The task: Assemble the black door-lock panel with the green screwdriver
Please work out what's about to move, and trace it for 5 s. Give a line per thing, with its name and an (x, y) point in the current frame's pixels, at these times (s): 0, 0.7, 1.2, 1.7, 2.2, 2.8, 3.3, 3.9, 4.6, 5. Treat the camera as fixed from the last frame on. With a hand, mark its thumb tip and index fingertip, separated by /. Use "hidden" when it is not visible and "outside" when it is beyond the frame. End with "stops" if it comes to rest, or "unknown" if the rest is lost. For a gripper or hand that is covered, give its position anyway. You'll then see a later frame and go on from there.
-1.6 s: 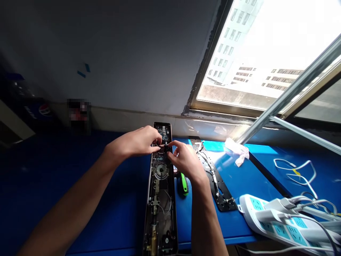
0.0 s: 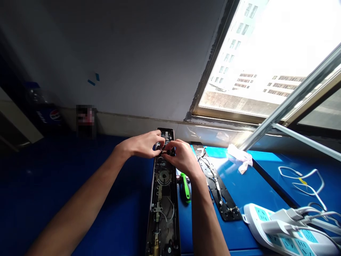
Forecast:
left hand: (160, 151)/(161, 152) (162, 139)/(160, 139) (169, 135)/(169, 131) (173, 139)/(171, 133) (164, 144)/(168, 135) (165, 147)/(162, 144) (156, 151)/(156, 149) (156, 149)/(152, 144) (159, 147)/(152, 141) (161, 149)/(152, 143)
right hand: (165, 155)/(164, 152) (164, 153)/(163, 150) (165, 152)/(164, 150) (166, 147)/(165, 143) (167, 149)/(164, 146) (170, 146)/(167, 143) (171, 146)/(166, 140) (163, 146)/(156, 142) stops

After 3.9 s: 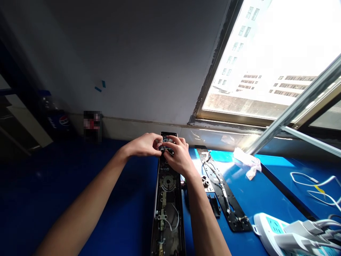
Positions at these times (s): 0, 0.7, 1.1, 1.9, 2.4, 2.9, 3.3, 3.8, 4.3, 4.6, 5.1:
left hand: (160, 154)/(156, 149) (163, 152)/(156, 146) (165, 154)/(156, 147) (164, 152)/(161, 138) (164, 150)/(166, 133) (164, 149)/(166, 132) (165, 144)/(165, 133) (167, 139)/(164, 133) (166, 139)/(165, 133) (165, 142)/(165, 132) (165, 143)/(170, 141)
right hand: (167, 151)/(160, 146) (166, 149)/(161, 145) (167, 149)/(162, 146) (166, 150)/(161, 146) (164, 147)/(161, 148) (165, 147)/(161, 147) (165, 147)/(160, 148) (167, 147)/(162, 145) (166, 147)/(161, 145) (173, 146)/(169, 143) (174, 152)/(171, 150)

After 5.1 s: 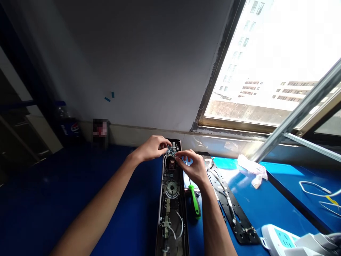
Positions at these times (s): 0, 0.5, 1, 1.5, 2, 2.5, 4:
left hand: (169, 149)/(173, 147) (170, 151)/(175, 152) (171, 150)/(177, 151) (168, 151)/(174, 152) (170, 161)/(173, 153) (171, 162)/(172, 163) (171, 162)/(173, 161)
right hand: (178, 158)/(175, 156) (177, 157)/(176, 156) (175, 158)/(173, 155) (173, 157)/(171, 154) (175, 160)/(172, 159) (175, 164)/(173, 162) (175, 163)/(173, 163)

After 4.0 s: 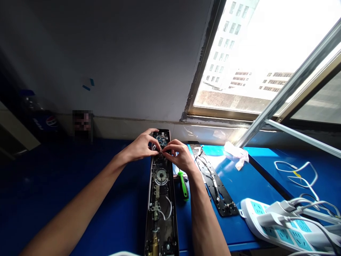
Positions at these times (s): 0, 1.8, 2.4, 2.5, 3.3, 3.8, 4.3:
small black plastic bracket: hidden (209, 197) (162, 154) (161, 152) (161, 154) stops
left hand: (159, 152)/(162, 151) (203, 183)/(207, 188) (157, 150)/(165, 153) (153, 149)/(162, 152) (156, 149)/(160, 150) (156, 155)/(154, 150) (157, 157)/(153, 151)
right hand: (163, 153)/(162, 153) (209, 172)/(212, 176) (170, 157)/(169, 157) (169, 155)/(168, 155) (164, 155)/(164, 159) (164, 157)/(165, 161) (164, 159)/(166, 163)

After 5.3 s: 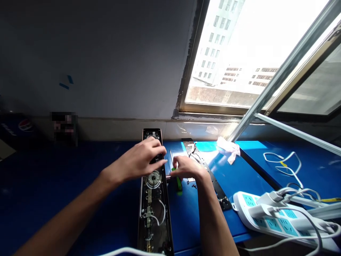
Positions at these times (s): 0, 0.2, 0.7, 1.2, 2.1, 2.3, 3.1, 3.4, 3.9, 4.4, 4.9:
green and black screwdriver: (177, 181) (182, 153) (199, 141) (199, 140) (176, 115) (175, 116) (184, 118) (181, 119) (183, 118) stops
left hand: (166, 161)/(165, 158) (177, 178)/(172, 176) (178, 181)/(169, 184) (175, 168)/(173, 167) (155, 155)/(155, 155) (154, 157)/(154, 156) (157, 156)/(154, 156) stops
right hand: (174, 176)/(175, 171) (183, 155)/(182, 153) (195, 139)/(197, 130) (194, 138)/(197, 126) (170, 112)/(175, 100) (167, 114)/(177, 101) (173, 110)/(187, 110) (172, 113)/(182, 108) (175, 111)/(184, 106) (176, 110)/(184, 106) (176, 109)/(187, 109)

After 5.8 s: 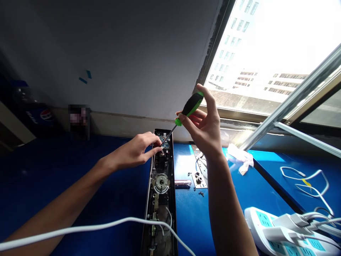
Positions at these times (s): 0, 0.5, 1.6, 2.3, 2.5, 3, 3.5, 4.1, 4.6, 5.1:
green and black screwdriver: (188, 110) (180, 111) (161, 117) (161, 116) (159, 116) (157, 118) (160, 121) (160, 123) stops
left hand: (163, 149)/(161, 150) (154, 142)/(152, 144) (155, 156)/(152, 152) (159, 157)/(152, 152) (157, 157)/(152, 152) (158, 157)/(152, 152) (158, 158)/(151, 149) (158, 158)/(155, 147) stops
right hand: (178, 115)/(197, 87) (171, 118)/(189, 85) (160, 127)/(160, 99) (159, 125)/(160, 98) (158, 126)/(159, 98) (156, 128)/(155, 101) (157, 122)/(155, 103) (167, 116)/(155, 102) (159, 121)/(157, 106) (162, 119)/(158, 105)

